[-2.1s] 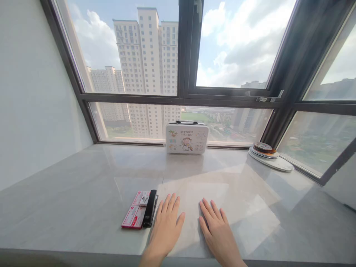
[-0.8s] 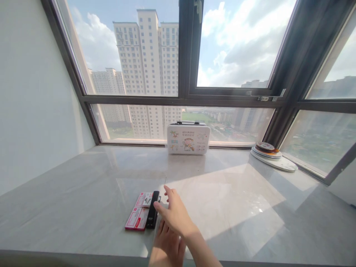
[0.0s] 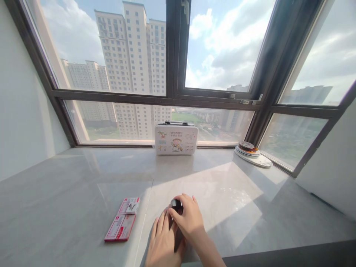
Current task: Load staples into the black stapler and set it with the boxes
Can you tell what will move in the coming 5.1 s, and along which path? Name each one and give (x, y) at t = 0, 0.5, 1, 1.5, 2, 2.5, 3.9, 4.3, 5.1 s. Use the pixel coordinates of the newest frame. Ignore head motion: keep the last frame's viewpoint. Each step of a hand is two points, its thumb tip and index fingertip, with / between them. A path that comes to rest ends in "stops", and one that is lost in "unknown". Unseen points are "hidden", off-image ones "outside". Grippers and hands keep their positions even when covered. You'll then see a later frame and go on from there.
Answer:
black stapler: (176, 205) (187, 202) (186, 202) (186, 202) (186, 202) (186, 202) (187, 210) (188, 209) (179, 212)
red and white sliding staple box: (126, 228) (126, 228) (135, 229) (183, 225) (187, 224) (179, 226) (185, 229) stops
left hand: (181, 238)/(179, 213) (174, 231)/(172, 208) (134, 240)/(136, 222) (178, 233)/(182, 212) (172, 234)/(175, 218) (171, 236)/(176, 220) (169, 225)/(171, 219) stops
right hand: (173, 210)/(173, 203) (209, 191)/(199, 191) (205, 214)/(203, 216) (195, 212)/(196, 223) (200, 213)/(203, 217) (183, 223)/(181, 224) (174, 215)/(172, 215) (178, 216)/(179, 215) (182, 208)/(184, 205)

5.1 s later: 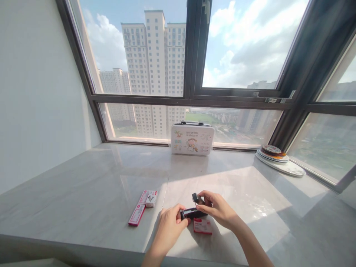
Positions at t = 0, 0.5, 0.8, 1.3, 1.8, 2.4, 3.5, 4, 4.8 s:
black stapler: (195, 210) (199, 209) (210, 208) (208, 217) (201, 215) stops
red and white sliding staple box: (202, 226) (202, 226) (196, 221) (178, 222) (192, 219) (193, 223) hidden hidden hidden
pink and white staple box: (137, 214) (137, 214) (137, 214) (137, 214) (137, 214) (137, 214) (195, 221) (200, 226) (200, 226)
pink and white staple box: (144, 197) (144, 197) (144, 197) (144, 197) (144, 197) (144, 197) (144, 197) (144, 197) (185, 218)
left hand: (186, 220)/(187, 214) (186, 219)/(191, 219) (190, 229)/(204, 227) (175, 233)/(183, 209) (189, 233)/(192, 205) (187, 224)/(188, 204) (192, 235)/(196, 212) (161, 197)/(166, 191) (182, 229)/(184, 210)
right hand: (199, 206)/(200, 204) (200, 209)/(202, 205) (206, 202)/(206, 204) (208, 211)/(204, 209) (202, 209)/(198, 208) (208, 207)/(204, 204) (205, 213)/(201, 210) (211, 212)/(206, 210) (202, 240)/(204, 212)

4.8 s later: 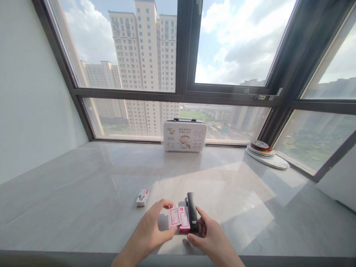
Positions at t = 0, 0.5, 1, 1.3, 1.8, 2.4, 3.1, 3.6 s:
black stapler: (192, 211) (192, 212) (192, 212) (192, 211) (190, 210) (206, 207) (242, 203) (242, 203)
pink and white staple box: (184, 219) (184, 219) (184, 219) (184, 219) (183, 228) (200, 224) (238, 216) (238, 216)
pink and white staple box: (175, 216) (184, 216) (184, 216) (184, 216) (182, 216) (198, 213) (236, 206) (236, 206)
white box with stapler picture: (142, 197) (142, 197) (150, 200) (176, 200) (179, 199) (195, 197) (229, 192) (229, 192)
left hand: (171, 227)/(173, 208) (186, 234)/(188, 206) (152, 193)/(145, 203) (176, 195)/(170, 206) (178, 194)/(174, 211) (196, 195)/(192, 215) (215, 196)/(210, 197) (176, 209)/(179, 197)
right hand: (191, 236)/(194, 207) (190, 234)/(187, 214) (191, 236)/(190, 209) (191, 235)/(188, 219) (191, 234)/(185, 218) (206, 230)/(201, 216) (251, 220)/(251, 207) (195, 221)/(193, 201)

